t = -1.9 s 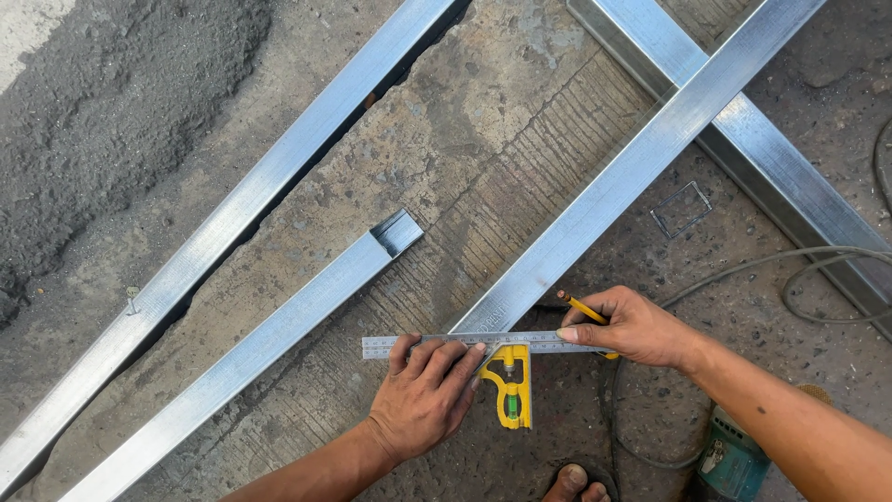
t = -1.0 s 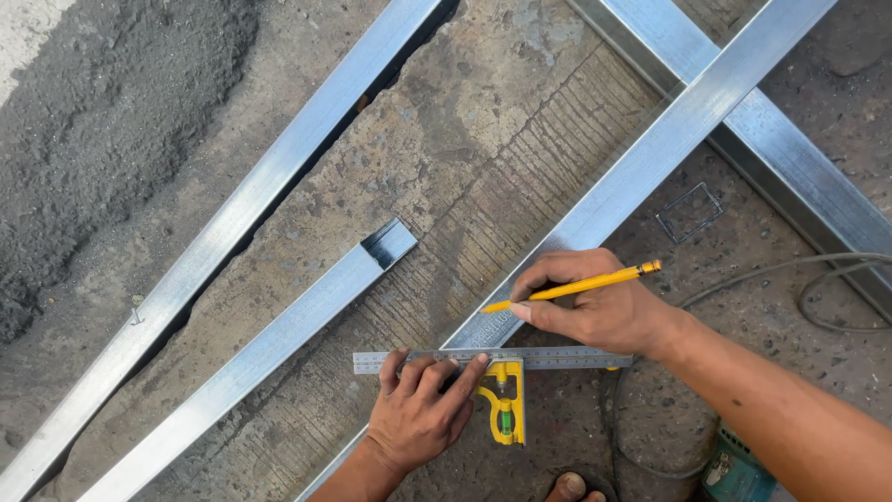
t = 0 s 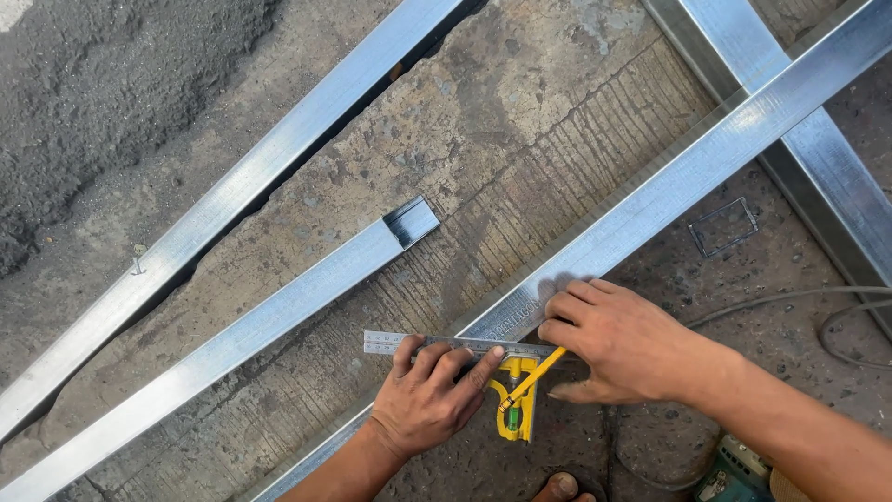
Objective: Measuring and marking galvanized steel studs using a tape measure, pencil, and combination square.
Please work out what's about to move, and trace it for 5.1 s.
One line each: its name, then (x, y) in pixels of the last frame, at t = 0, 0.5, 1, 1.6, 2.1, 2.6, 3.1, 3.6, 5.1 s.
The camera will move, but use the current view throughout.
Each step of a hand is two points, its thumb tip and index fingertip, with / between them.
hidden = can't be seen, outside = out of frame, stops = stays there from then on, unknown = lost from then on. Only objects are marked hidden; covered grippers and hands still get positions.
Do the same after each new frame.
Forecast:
yellow pencil: (534, 376) (547, 390) (617, 334) (529, 306) (530, 316) (528, 327) (578, 326) (587, 331) (545, 336)
right hand: (552, 390)/(542, 331) (561, 384)/(557, 341) (568, 319)/(545, 308) (479, 336)/(475, 330) (485, 342)/(478, 336) (479, 351)/(473, 344) (526, 349)/(522, 351) (548, 353)/(544, 354) (496, 352)/(489, 349)

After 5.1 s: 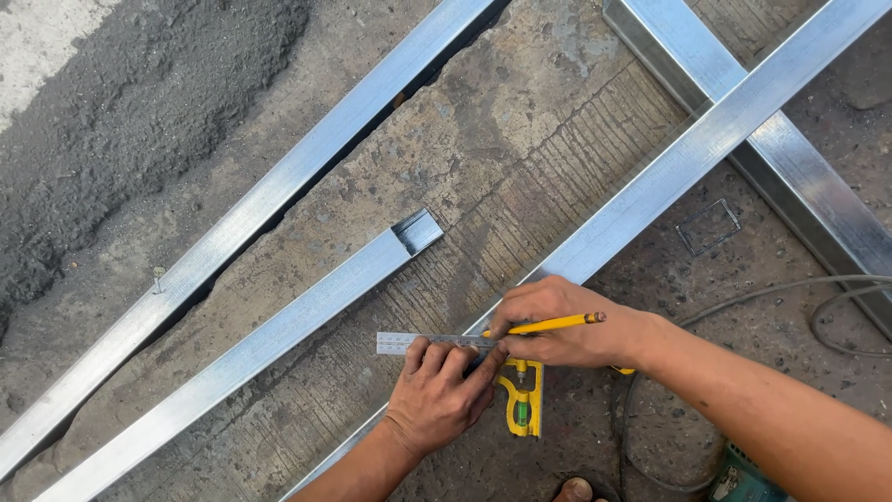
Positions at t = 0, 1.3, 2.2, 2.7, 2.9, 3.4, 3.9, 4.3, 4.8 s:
yellow combination square with steel ruler: (521, 374) (523, 370) (522, 373) (543, 393) (533, 361) (596, 263) (542, 298) (502, 291) (424, 350)
yellow pencil: (548, 325) (581, 312) (580, 330) (614, 362) (645, 341) (747, 297) (687, 320) (627, 325) (515, 370)
long galvanized steel tube: (613, 223) (613, 223) (613, 223) (572, 264) (573, 255) (585, 238) (595, 222) (566, 260) (530, 296)
left hand: (493, 378)/(498, 349) (495, 381)/(505, 346) (496, 383)/(503, 350) (392, 462)/(384, 411) (363, 488)/(352, 425) unknown
right hand: (503, 342)/(497, 339) (553, 340)/(551, 341) (583, 345)/(607, 354) (603, 385)/(622, 403) (610, 376)/(596, 395) (674, 317)/(651, 312) (621, 338)/(601, 333) (568, 346)/(546, 331) (483, 395)/(470, 375)

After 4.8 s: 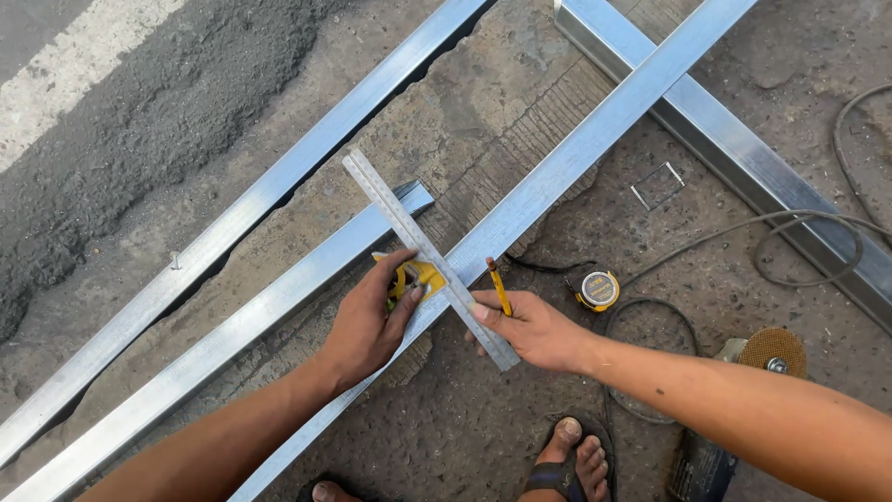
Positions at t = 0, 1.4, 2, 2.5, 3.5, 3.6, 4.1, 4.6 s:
yellow combination square with steel ruler: (421, 271) (409, 261) (392, 248) (381, 237) stops
yellow pencil: (499, 289) (508, 301) (470, 210) (458, 197) stops
long galvanized steel tube: (507, 223) (506, 227) (475, 230) (463, 219) (456, 228) stops
left hand: (416, 289)/(414, 249) (440, 328)/(424, 264) (419, 318)/(405, 253) (405, 307)/(394, 244) (406, 307)/(394, 244) (405, 305)/(394, 242) (401, 300)/(389, 242) (401, 298)/(389, 240)
right hand: (473, 304)/(461, 303) (502, 315)/(495, 321) (512, 204)/(493, 195) (508, 204)/(465, 174) (510, 199)/(474, 193) (516, 201)/(484, 197) (519, 200)/(490, 198) (521, 198)/(480, 192)

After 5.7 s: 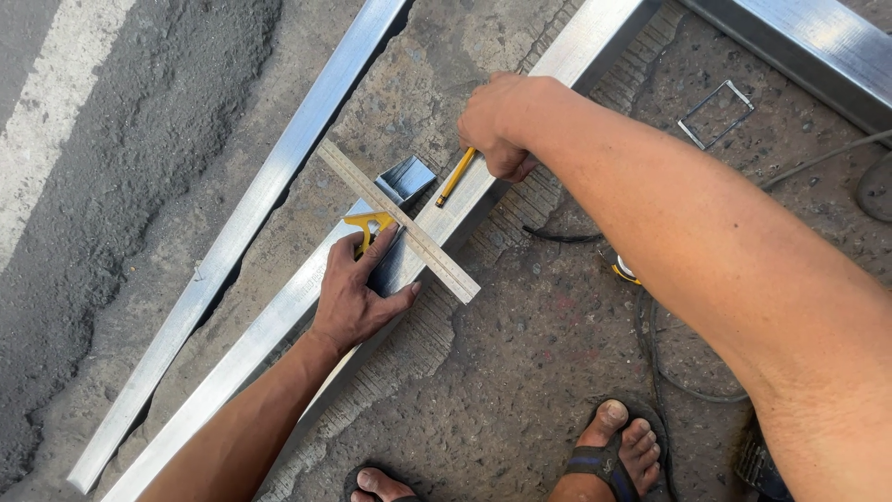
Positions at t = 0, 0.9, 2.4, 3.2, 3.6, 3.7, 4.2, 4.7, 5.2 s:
yellow combination square with steel ruler: (385, 222) (383, 221) (374, 228) (371, 225) (375, 224) (375, 222) (376, 221) (376, 222) (357, 248)
yellow pencil: (456, 176) (457, 175) (470, 236) (455, 228) (459, 235) (460, 238) (468, 223) (456, 239) (486, 307)
long galvanized steel tube: (464, 195) (464, 195) (480, 167) (475, 166) (478, 167) (477, 166) (483, 161) (478, 168) (456, 189)
left hand: (415, 291)/(394, 227) (417, 291)/(394, 227) (425, 289)/(401, 220) (423, 287)/(398, 219) (425, 287)/(400, 218) (426, 286)/(400, 218) (428, 284)/(400, 217) (428, 284)/(400, 216) (399, 292)/(397, 251)
right hand: (533, 166)/(484, 157) (528, 164)/(466, 148) (443, 229)/(432, 217) (440, 233)/(430, 229) (442, 234)/(435, 234) (441, 237)/(436, 236) (442, 225)/(432, 221) (437, 236)/(430, 235) (460, 307)/(461, 297)

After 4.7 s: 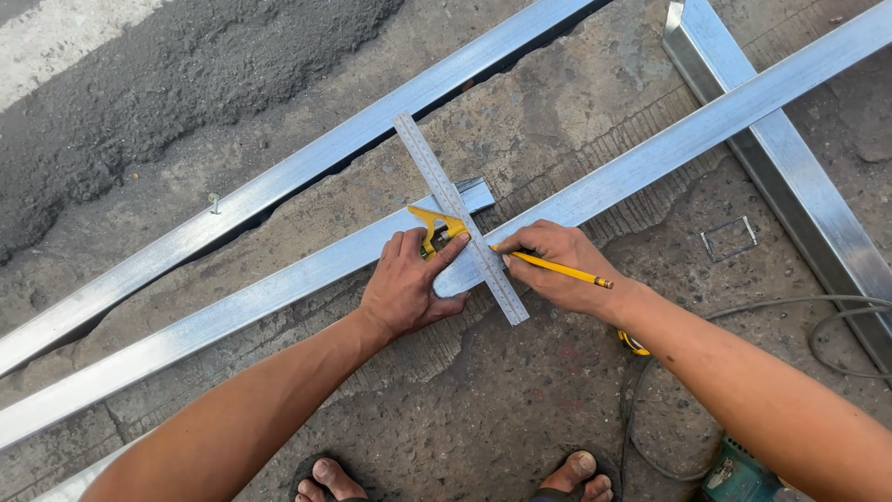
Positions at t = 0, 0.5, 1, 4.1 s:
yellow combination square with steel ruler: (450, 226) (447, 244) (655, 184) outside
yellow pencil: (553, 266) (564, 332) (723, 268) outside
long galvanized steel tube: (557, 213) (543, 224) (533, 243) (659, 223)
teal angle grinder: (742, 474) (742, 474) (742, 474) (750, 499)
left hand: (465, 298)/(465, 228) (453, 296)/(466, 258) (386, 365)/(373, 308) (432, 403)/(417, 350)
right hand: (514, 258)/(504, 254) (520, 327)/(504, 319) (659, 274)/(633, 281) (685, 501)/outside

